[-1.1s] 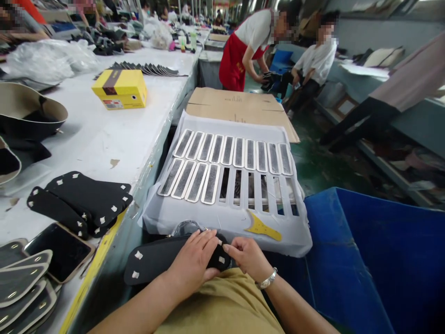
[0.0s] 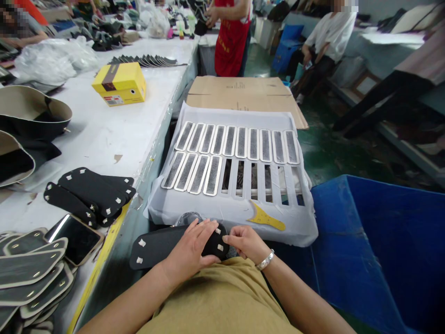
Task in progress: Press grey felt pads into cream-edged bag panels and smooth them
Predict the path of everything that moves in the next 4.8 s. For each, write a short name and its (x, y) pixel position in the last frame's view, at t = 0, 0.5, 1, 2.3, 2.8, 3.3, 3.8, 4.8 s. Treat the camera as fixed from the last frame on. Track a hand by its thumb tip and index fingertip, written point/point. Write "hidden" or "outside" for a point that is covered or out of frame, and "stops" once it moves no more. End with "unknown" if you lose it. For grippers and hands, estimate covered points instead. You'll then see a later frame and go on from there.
black handbag with metal clasp: (179, 246) (180, 244) (178, 248) (182, 247) (177, 248) (177, 247) (169, 246) (154, 254)
left hand: (214, 255)/(218, 226) (216, 253)/(218, 232) (214, 254)/(218, 234) (167, 266)/(175, 236) (165, 267)/(172, 234) (167, 265)/(173, 235) (129, 252)/(126, 247) (122, 254)/(120, 264)
right hand: (223, 237)/(233, 241) (224, 231)/(234, 240) (223, 239)/(232, 240) (201, 256)/(193, 232) (186, 258)/(183, 236) (182, 263)/(179, 239) (178, 257)/(177, 241) (143, 267)/(141, 237)

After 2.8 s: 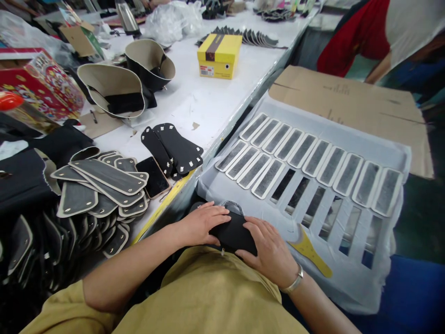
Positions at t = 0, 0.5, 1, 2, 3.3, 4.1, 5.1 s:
black handbag with metal clasp: (233, 236) (233, 234) (226, 229) (216, 230) (213, 227) (222, 237) (229, 244)
left hand: (217, 245)/(232, 221) (218, 244)/(232, 222) (193, 215)/(189, 208) (188, 213)/(182, 219) (176, 197)/(195, 201) (195, 210)/(198, 195) (194, 217)/(195, 207)
right hand: (240, 250)/(243, 229) (235, 252)/(237, 229) (231, 244)/(234, 229) (199, 233)/(204, 207) (199, 228)/(203, 206) (246, 258)/(242, 232) (278, 255)/(274, 239)

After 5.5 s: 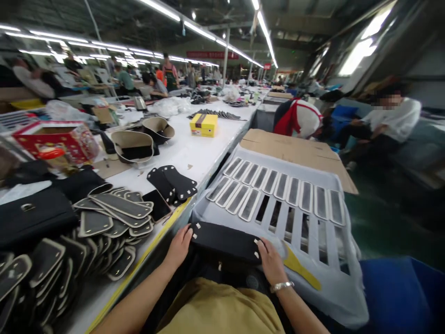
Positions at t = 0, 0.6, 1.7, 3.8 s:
left hand: (190, 232)/(191, 226) (198, 262)/(200, 244) (192, 231)/(193, 228) (222, 235)/(229, 224)
right hand: (260, 243)/(257, 241) (240, 270)/(231, 252) (211, 229)/(205, 223) unknown

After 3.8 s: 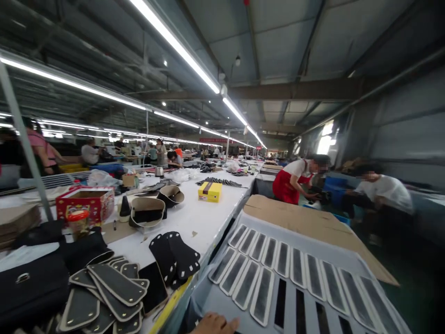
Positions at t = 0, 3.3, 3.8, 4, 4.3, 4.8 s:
black handbag with metal clasp: hidden (192, 296) (193, 304) (193, 297) (172, 273) (204, 289)
left hand: outside/(238, 324) (178, 291)/(179, 262) (181, 294)/(184, 258) (176, 292)/(181, 251) (154, 265)/(165, 242) (167, 270)/(176, 266)

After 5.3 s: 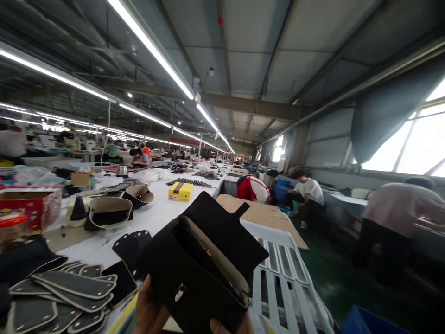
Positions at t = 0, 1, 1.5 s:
black handbag with metal clasp: (198, 271) (220, 316) (226, 324)
left hand: (151, 272)/(162, 266) (184, 328)/(185, 301) unknown
right hand: (217, 323)/(232, 280) (263, 331)/(258, 294) (268, 328)/(260, 301)

